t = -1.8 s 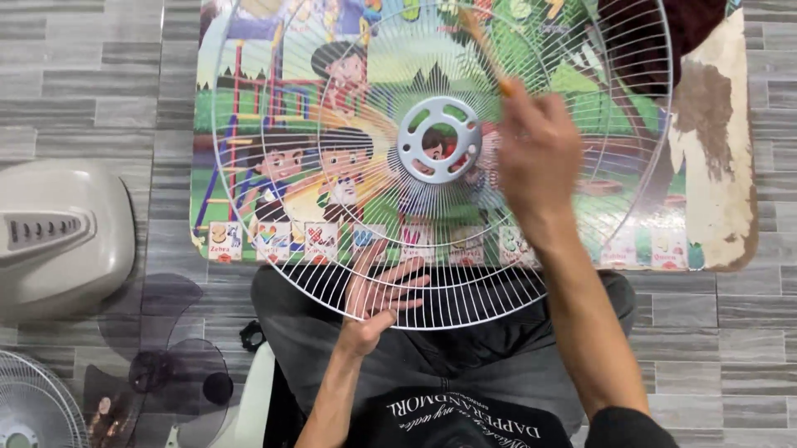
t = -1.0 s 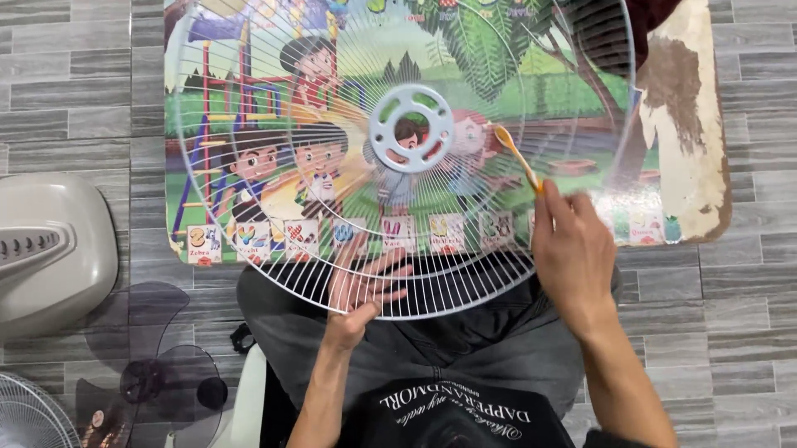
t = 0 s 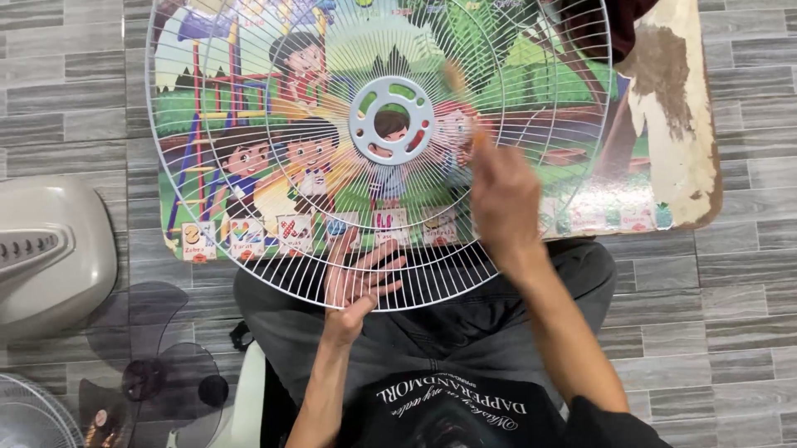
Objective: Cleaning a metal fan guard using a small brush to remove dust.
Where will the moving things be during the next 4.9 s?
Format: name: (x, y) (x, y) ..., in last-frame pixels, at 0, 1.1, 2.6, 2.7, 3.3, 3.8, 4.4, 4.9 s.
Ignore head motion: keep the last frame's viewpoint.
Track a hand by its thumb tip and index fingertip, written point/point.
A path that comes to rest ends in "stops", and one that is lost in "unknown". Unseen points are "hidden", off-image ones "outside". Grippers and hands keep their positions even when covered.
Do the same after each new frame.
white wire fan guard with pale blue slotted hub: (390, 117) (386, 117) (415, 85) (410, 83) (391, 64) (389, 71) (390, 68) (390, 64)
orange and white toothbrush: (470, 115) (443, 117) (458, 145) (452, 135) (418, 134) (392, 168) (470, 141) (519, 89)
left hand: (377, 301)/(347, 229) (375, 301)/(342, 226) (351, 264)/(347, 223) (348, 263)/(346, 224) (333, 244)/(332, 212) (343, 244)/(335, 209) (332, 247)/(318, 187) (334, 249)/(317, 190)
right hand: (471, 162)/(466, 136) (462, 150)/(461, 130) (496, 150)/(476, 143) (490, 143)/(478, 135) (458, 150)/(446, 138) (434, 161)/(411, 153) (492, 130)/(467, 128) (538, 77)/(522, 69)

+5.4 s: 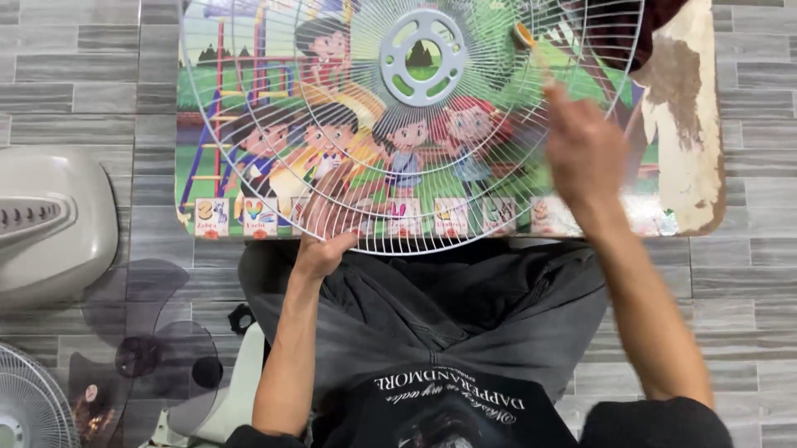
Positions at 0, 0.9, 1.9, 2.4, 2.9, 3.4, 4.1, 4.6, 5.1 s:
white wire fan guard with pale blue slotted hub: (422, 57) (414, 44) (422, 52) (414, 44) (426, 27) (425, 34) (412, 42) (420, 49) (412, 37)
orange and white toothbrush: (539, 62) (468, 116) (484, 140) outside (369, 13) (332, 130) (339, 137) (473, 147) (364, 71)
left hand: (356, 238)/(356, 205) (349, 230)/(337, 180) (363, 232)/(366, 206) (361, 229)/(353, 185) (350, 230)/(339, 178) (357, 234)/(353, 214) (363, 226)/(353, 206) (351, 226)/(341, 171) (348, 225)/(338, 172)
right hand: (535, 122)/(535, 100) (455, 150)/(459, 132) (463, 167)/(466, 165) (443, 23)/(445, 10) (368, 38)/(364, 8) (366, 160)/(353, 133) (378, 149)/(364, 135) (498, 133)/(477, 121) (397, 61)/(390, 55)

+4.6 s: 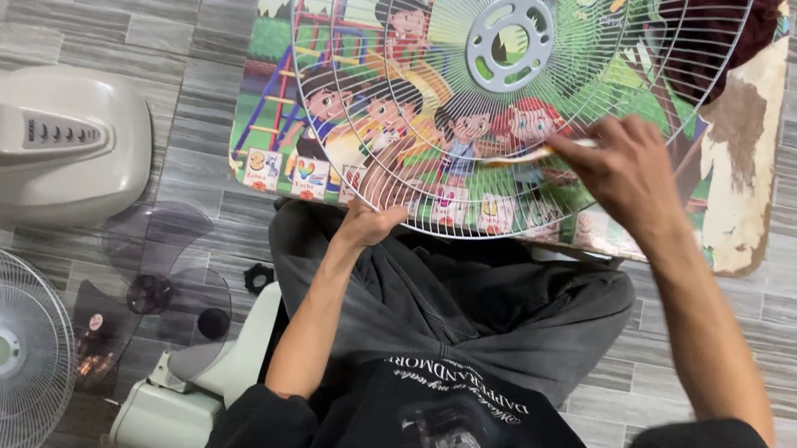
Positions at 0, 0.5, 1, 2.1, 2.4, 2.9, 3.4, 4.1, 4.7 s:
white wire fan guard with pale blue slotted hub: (511, 45) (507, 32) (507, 32) (504, 22) (508, 28) (508, 31) (503, 28) stops
orange and white toothbrush: (536, 154) (456, 56) (463, 70) outside (420, 42) outside outside (476, 60) (544, 46)
left hand: (398, 211)/(400, 154) (396, 209)/(397, 154) (397, 209)/(398, 150) (392, 209)/(391, 151) (396, 206)/(393, 155) (398, 209)/(398, 166) (397, 208)/(394, 157) (407, 213)/(409, 180) (403, 217)/(405, 187)
right hand: (566, 145)/(546, 129) (494, 53)/(486, 45) (499, 49)/(490, 42) (477, 15)/outside (450, 61)/(440, 38) outside (560, 43)/(559, 10) (519, 86)/(509, 60) (552, 88)/(557, 65)

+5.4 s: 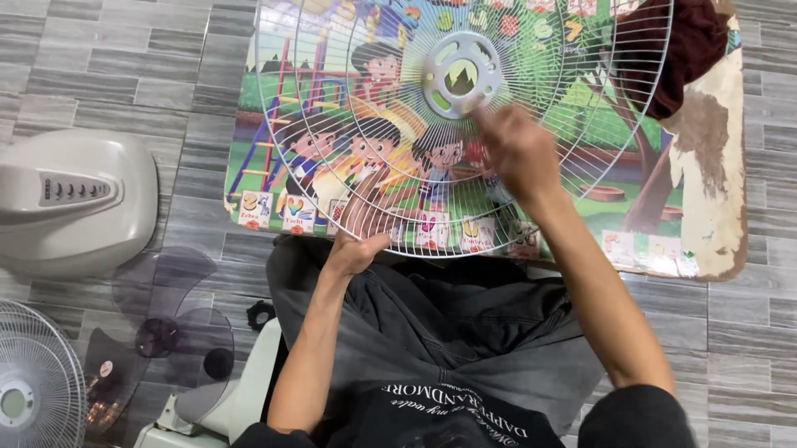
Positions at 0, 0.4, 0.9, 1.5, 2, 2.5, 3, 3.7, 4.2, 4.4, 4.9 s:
orange and white toothbrush: (463, 101) (512, 96) (483, 127) (527, 97) (468, 145) (535, 69) (530, 106) (537, 45) (539, 111) (556, 59) (559, 64)
left hand: (395, 235)/(393, 203) (389, 236)/(387, 192) (389, 238)/(390, 215) (384, 241)/(384, 221) (390, 235)/(387, 208) (385, 239)/(386, 205) (394, 237)/(395, 210) (388, 239)/(392, 193) (401, 238)/(401, 211) (392, 238)/(395, 215) (395, 234)/(390, 197)
right hand: (478, 118)/(468, 104) (529, 131)/(515, 113) (514, 149)/(506, 131) (523, 146)/(526, 134) (448, 174)/(454, 162) (509, 111)/(510, 103) (503, 136)/(509, 127) (519, 86)/(525, 67) (518, 135)/(512, 137) (528, 103)/(533, 94) (532, 113)/(533, 109)

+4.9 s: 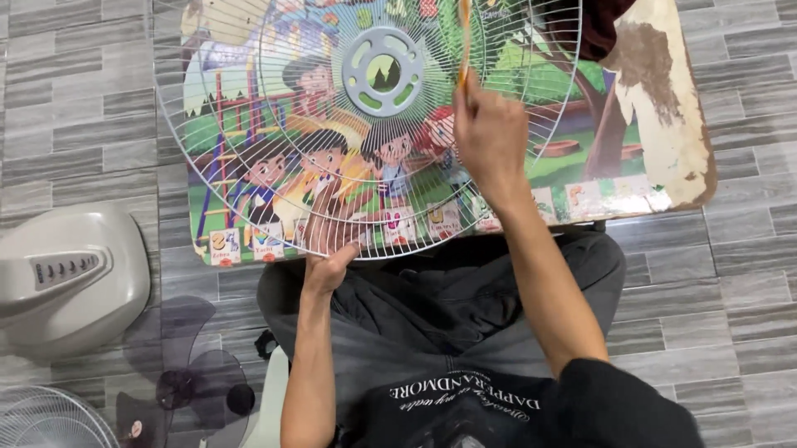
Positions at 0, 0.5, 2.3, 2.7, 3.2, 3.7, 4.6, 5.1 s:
orange and white toothbrush: (464, 47) (449, 146) (327, 167) (461, 175) (466, 189) (420, 173) (327, 128) (339, 157)
left hand: (357, 245)/(343, 212) (364, 251)/(355, 227) (371, 253)/(362, 236) (363, 244)/(354, 218) (357, 246)/(353, 224) (349, 248)/(346, 231) (352, 247)/(332, 204) (348, 245)/(320, 201)
right hand: (453, 100)/(455, 95) (425, 182)/(433, 167) (356, 184)/(355, 172) (495, 174)/(483, 171) (489, 179)/(476, 169) (437, 161)/(433, 153) (353, 115)/(348, 116) (360, 138)/(359, 143)

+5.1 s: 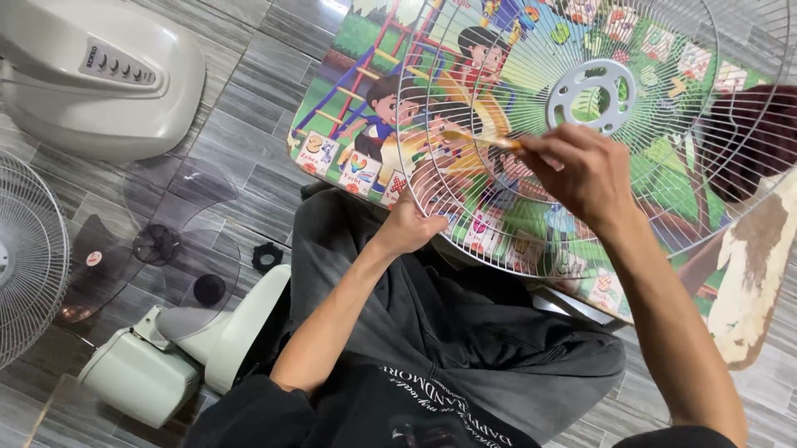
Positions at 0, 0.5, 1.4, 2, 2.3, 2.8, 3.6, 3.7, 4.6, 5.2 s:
white wire fan guard with pale blue slotted hub: (593, 100) (605, 107) (601, 115) (602, 117) (610, 122) (609, 115) (620, 109) (608, 109) (607, 115) (612, 115)
orange and white toothbrush: (496, 141) (499, 75) (489, 98) (518, 139) (497, 146) (488, 100) (537, 57) (530, 124) (553, 164) (552, 169)
left hand: (440, 222)/(446, 168) (440, 227)/(449, 175) (444, 226)/(451, 169) (448, 232)/(459, 178) (447, 228)/(459, 172) (443, 222)/(457, 168) (450, 231)/(465, 179) stops
right hand: (529, 138)/(527, 141) (514, 114)/(525, 131) (499, 133)/(503, 133) (530, 161)/(532, 160) (512, 170)/(510, 169) (511, 131)/(511, 128) (561, 83)/(559, 81) (549, 134)/(539, 137) (584, 183)/(576, 183) (584, 189)/(571, 189)

